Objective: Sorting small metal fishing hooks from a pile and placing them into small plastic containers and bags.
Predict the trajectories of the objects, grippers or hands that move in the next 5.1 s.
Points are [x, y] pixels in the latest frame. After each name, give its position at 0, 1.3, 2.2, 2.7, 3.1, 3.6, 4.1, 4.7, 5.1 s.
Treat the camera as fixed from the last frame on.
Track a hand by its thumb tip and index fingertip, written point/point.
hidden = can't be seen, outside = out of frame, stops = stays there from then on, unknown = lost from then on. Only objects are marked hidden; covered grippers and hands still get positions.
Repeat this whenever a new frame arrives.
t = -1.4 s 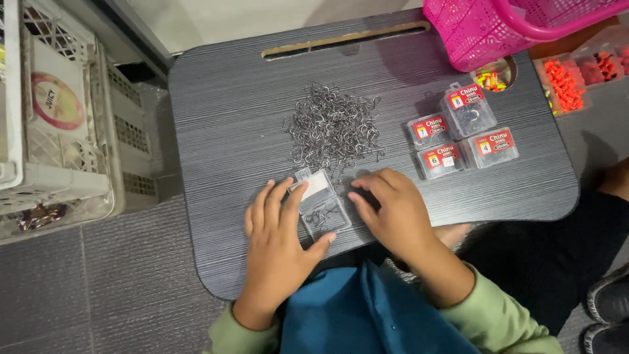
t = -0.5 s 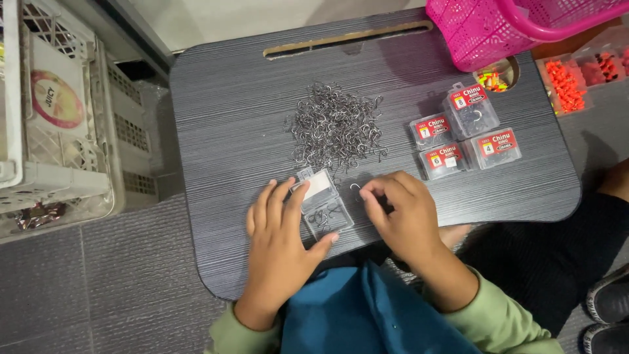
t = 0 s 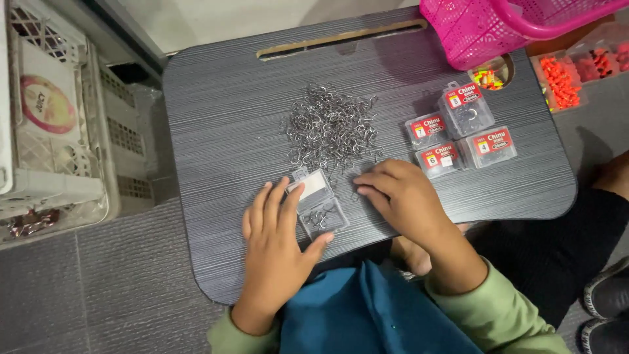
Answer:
left hand: [332, 236]/[299, 188] [331, 233]/[294, 185] [350, 238]/[315, 194] [342, 251]/[306, 198] [259, 84]/[257, 71] [298, 121]/[299, 114] [296, 145]/[302, 139] [301, 142]/[304, 139] [301, 142]/[306, 139]
right hand: [363, 193]/[357, 182] [372, 173]/[353, 156] [380, 192]/[363, 175] [393, 184]/[388, 170] [369, 178]/[371, 173] [366, 185]/[365, 179] [355, 173]/[363, 172] [355, 200]/[357, 196] [365, 172]/[369, 168]

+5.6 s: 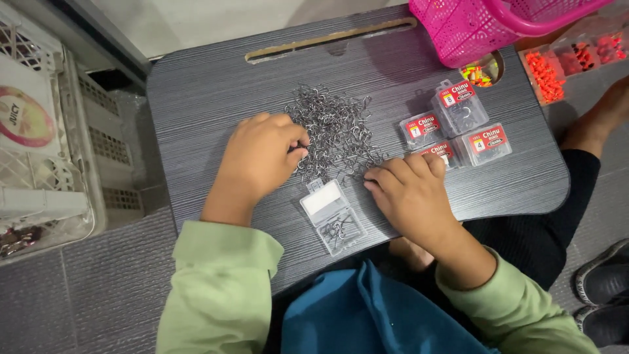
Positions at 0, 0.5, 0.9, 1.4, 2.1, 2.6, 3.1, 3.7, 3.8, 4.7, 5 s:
left hand: [298, 153]/[303, 148] [300, 151]/[303, 147] [305, 150]/[307, 145] [332, 167]/[336, 159] [321, 167]/[325, 164] [313, 166]/[322, 163] [314, 167]/[316, 167] [318, 167]/[321, 165] stops
right hand: [363, 180]/[368, 173] [367, 181]/[371, 176] [355, 176]/[359, 168] [358, 174]/[359, 168] [374, 178]/[376, 171] [376, 177]/[378, 166] [360, 186]/[363, 178] [366, 177]/[367, 168] [357, 179]/[360, 166] [361, 185]/[361, 179] [358, 213]/[349, 208]

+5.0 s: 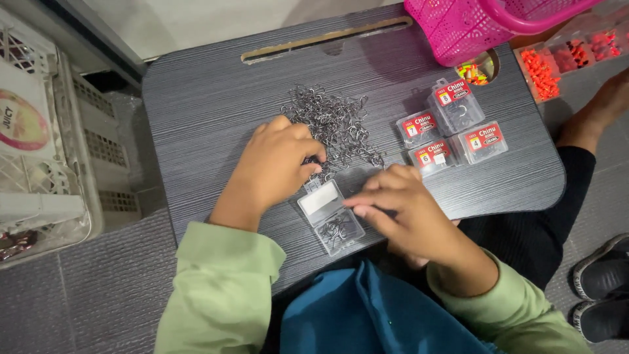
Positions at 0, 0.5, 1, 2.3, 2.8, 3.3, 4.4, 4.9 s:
small metal fishing hook: hidden hidden hidden hidden [387, 171] [368, 208] hidden hidden
left hand: [314, 169]/[317, 163] [315, 168]/[316, 166] [314, 168]/[315, 168] [350, 182]/[347, 180] [345, 225]/[342, 226] [322, 161]/[323, 158] [306, 154]/[327, 157] [331, 158]/[332, 152]
right hand: [355, 211]/[346, 205] [366, 182]/[368, 172] [372, 181]/[372, 173] [359, 183]/[364, 175] [387, 168]/[394, 166] [371, 208]/[376, 206] [348, 174]/[350, 158] [355, 169]/[353, 166]

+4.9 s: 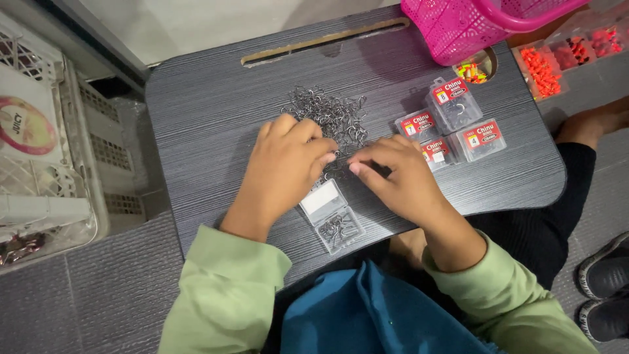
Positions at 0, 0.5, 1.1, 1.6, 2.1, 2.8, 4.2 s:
left hand: [329, 156]/[330, 151] [346, 168]/[346, 160] [318, 153]/[320, 151] [315, 154]/[318, 152] [342, 169]/[342, 163] [337, 159]/[336, 157] [332, 160]/[335, 163]
right hand: [354, 167]/[351, 164] [355, 162]/[352, 156] [356, 220]/[352, 217] [349, 174]/[351, 162] [353, 168]/[355, 164] [364, 165]/[362, 154] [361, 175]/[360, 168]

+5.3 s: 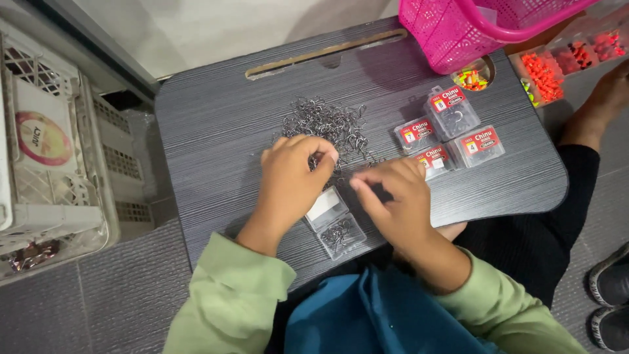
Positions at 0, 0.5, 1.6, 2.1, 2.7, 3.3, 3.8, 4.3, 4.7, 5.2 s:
left hand: [332, 159]/[336, 161] [338, 168]/[342, 166] [337, 160]/[338, 159] [354, 181]/[356, 180] [321, 152]/[324, 145] [335, 165]/[337, 153] [333, 168]/[334, 165] [336, 170]/[337, 167] [336, 168]/[335, 166] [335, 164]/[335, 161]
right hand: [350, 182]/[354, 177] [354, 218]/[355, 210] [360, 222]/[353, 217] [362, 192]/[362, 183] [354, 236]/[355, 223] [354, 178]/[354, 170] [350, 170]/[347, 163] [358, 163]/[356, 155] [351, 161]/[350, 157] [363, 208]/[363, 202]

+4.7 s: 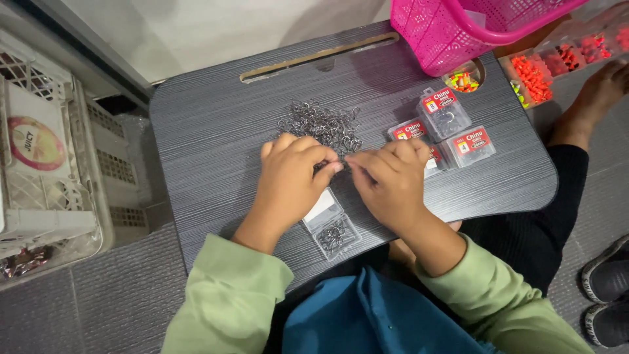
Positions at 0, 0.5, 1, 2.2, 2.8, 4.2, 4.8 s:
left hand: [334, 167]/[334, 166] [333, 163]/[333, 160] [337, 162]/[336, 163] [333, 157]/[332, 157] [343, 160]/[345, 163] [351, 171]/[348, 169] [337, 162]/[333, 160]
right hand: [350, 160]/[348, 157] [362, 207]/[362, 200] [357, 188]/[356, 169] [351, 229]/[351, 226] [350, 175]/[354, 166] [364, 184]/[362, 184] [373, 173]/[371, 175]

